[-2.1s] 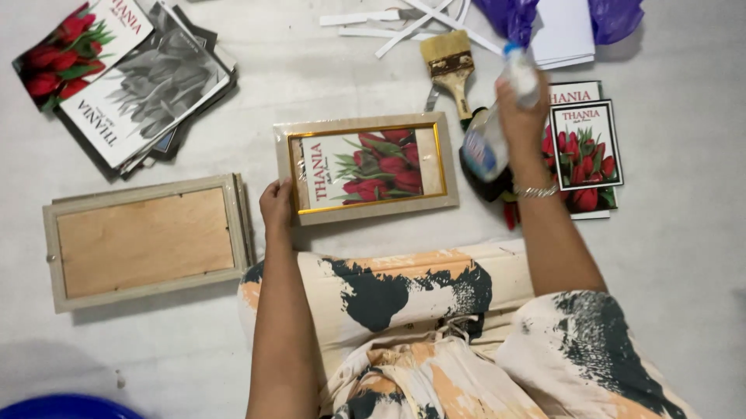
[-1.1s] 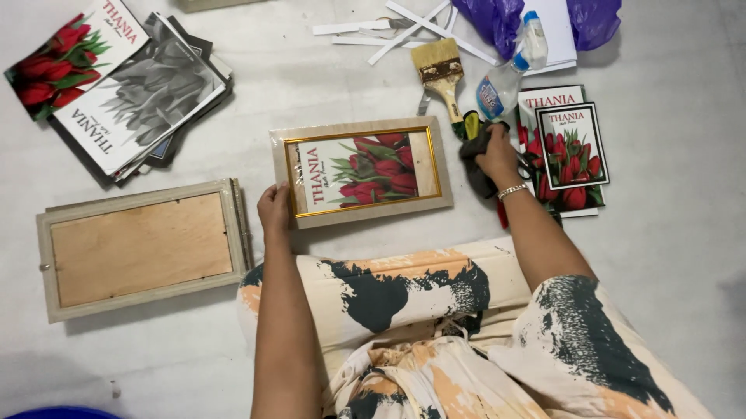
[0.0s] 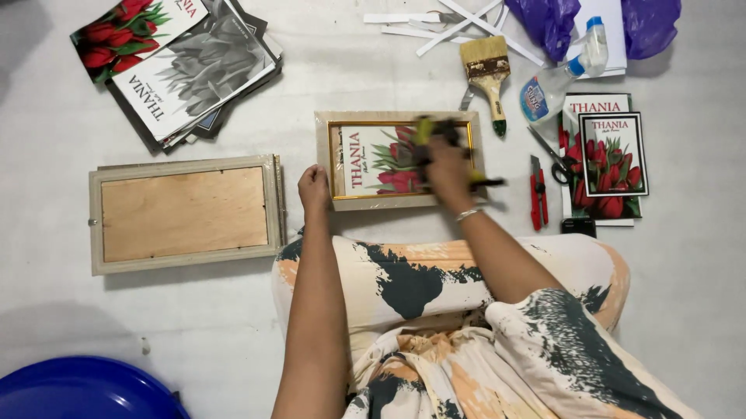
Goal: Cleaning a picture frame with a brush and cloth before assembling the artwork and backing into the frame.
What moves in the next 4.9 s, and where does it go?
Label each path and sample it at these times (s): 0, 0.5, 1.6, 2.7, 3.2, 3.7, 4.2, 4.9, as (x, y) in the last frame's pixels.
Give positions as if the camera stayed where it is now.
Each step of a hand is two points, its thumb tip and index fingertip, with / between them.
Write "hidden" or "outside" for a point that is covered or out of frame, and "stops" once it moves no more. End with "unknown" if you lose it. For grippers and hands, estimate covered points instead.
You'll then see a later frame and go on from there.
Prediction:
black and yellow cloth: (441, 151) (374, 155) (348, 121) (418, 126) (354, 155) (471, 148) (381, 178) (366, 183)
left hand: (323, 169)/(322, 165) (316, 166)/(321, 165) (289, 161)/(321, 162) stops
right hand: (435, 167)/(428, 147) (345, 171)/(349, 154) (351, 137)/(334, 117) (422, 139)/(416, 112) (342, 172)/(334, 149) (458, 158)/(467, 137) (381, 195)/(364, 181) (349, 211)/(333, 188)

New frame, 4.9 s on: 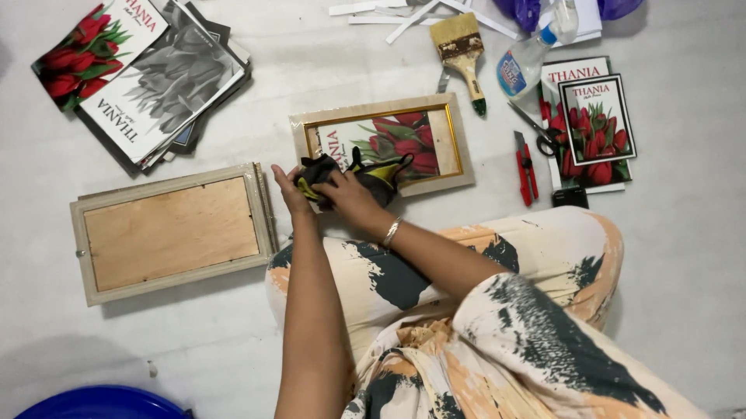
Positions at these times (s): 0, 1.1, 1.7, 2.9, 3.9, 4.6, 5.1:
black and yellow cloth: (347, 178) (463, 159) (429, 142) (369, 127) (365, 188) (429, 120) (399, 143)
left hand: (272, 167)/(299, 166) (311, 163)/(307, 163) (310, 162)/(306, 162) (283, 159)/(307, 160) (267, 163)/(308, 157) stops
right hand: (338, 207)/(319, 187) (456, 174)/(437, 161) (402, 166)/(391, 145) (338, 131)/(328, 109) (330, 209)/(314, 194) (422, 112)/(421, 92) (367, 136)/(372, 113)

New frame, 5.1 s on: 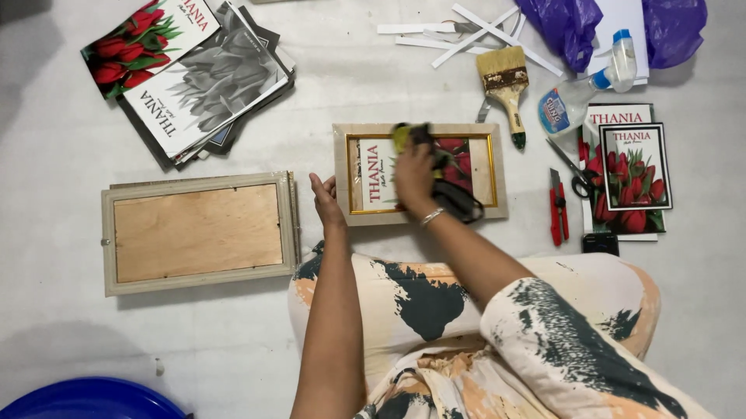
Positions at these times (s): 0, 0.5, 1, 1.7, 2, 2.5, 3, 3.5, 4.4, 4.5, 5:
black and yellow cloth: (432, 169) (467, 179) (420, 185) (480, 202) (397, 205) (492, 191) (401, 195) (503, 166) (388, 159) (399, 192) (402, 145)
right hand: (401, 158)/(409, 137) (447, 176)/(449, 157) (384, 185)/(389, 162) (460, 216)/(444, 200) (364, 222)/(348, 210) (477, 201)/(466, 180) (362, 210)/(352, 185) (480, 167)/(492, 146) (356, 164)/(351, 144) (365, 207)/(351, 189) (389, 136)/(387, 112)

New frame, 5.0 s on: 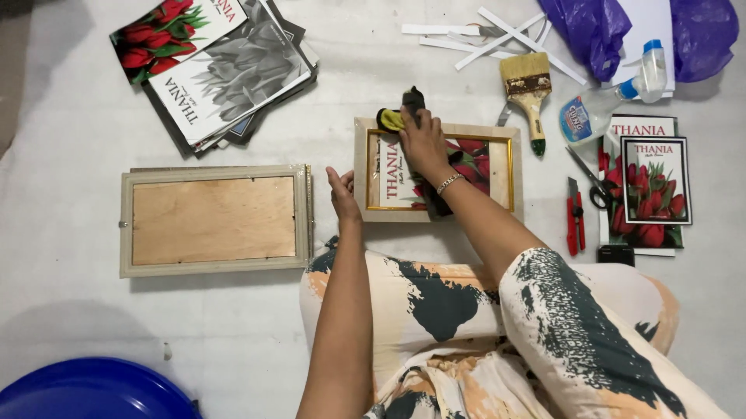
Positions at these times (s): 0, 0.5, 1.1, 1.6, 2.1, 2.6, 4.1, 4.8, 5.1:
black and yellow cloth: (414, 142) (437, 186) (465, 202) (480, 167) (515, 161) (467, 177) (379, 146) (399, 132) (345, 143)
left hand: (326, 168)/(358, 169) (345, 165)/(357, 170) (347, 166)/(359, 169) (351, 164)/(360, 167) (346, 165)/(348, 163) (349, 167)/(352, 166) (332, 172)/(357, 173) (335, 168)/(357, 170) (331, 163)/(343, 164)
right hand: (401, 132)/(401, 108) (413, 190)/(404, 175) (439, 219)/(426, 203) (457, 163)/(457, 149) (521, 159)/(535, 124) (458, 183)/(473, 164) (386, 164)/(376, 145) (396, 146)/(395, 126) (356, 163)/(339, 140)

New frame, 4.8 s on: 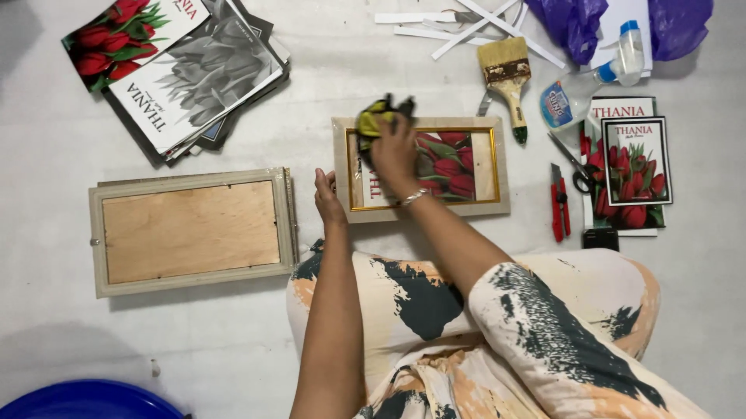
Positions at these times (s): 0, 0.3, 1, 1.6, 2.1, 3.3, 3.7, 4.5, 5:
black and yellow cloth: (382, 126) (327, 140) (462, 136) (407, 155) (422, 162) (347, 205) (356, 122) (404, 119) (431, 171)
left hand: (318, 167)/(341, 167) (312, 163)/(326, 161) (309, 168)/(336, 167) (304, 171)/(335, 169) (305, 171)/(334, 171) (295, 174)/(338, 170) (303, 172)/(341, 167) (308, 170)/(342, 168) (314, 166)/(344, 166)
right hand: (380, 140)/(378, 120) (340, 159)/(320, 137) (451, 152)/(462, 134) (413, 175)/(405, 155) (424, 156)/(434, 159) (362, 222)/(346, 206) (367, 138)/(350, 117) (410, 136)/(397, 111) (443, 179)/(432, 174)

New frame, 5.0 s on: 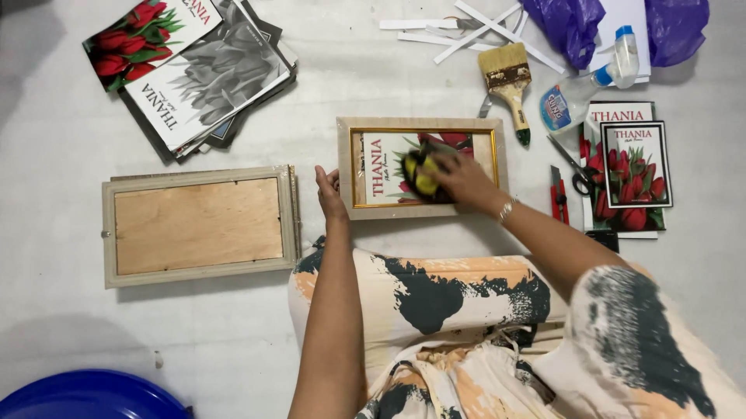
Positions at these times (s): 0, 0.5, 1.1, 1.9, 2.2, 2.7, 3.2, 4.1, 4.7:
black and yellow cloth: (428, 172) (444, 192) (463, 150) (477, 151) (487, 179) (454, 167) (451, 125) (369, 177) (357, 123)
right hand: (440, 180)/(429, 174) (461, 214)/(446, 198) (470, 165)/(463, 145) (480, 171)/(477, 153) (498, 194)/(484, 174) (465, 183)/(453, 164) (457, 136)/(449, 113) (383, 191)/(368, 176) (366, 131)/(352, 110)

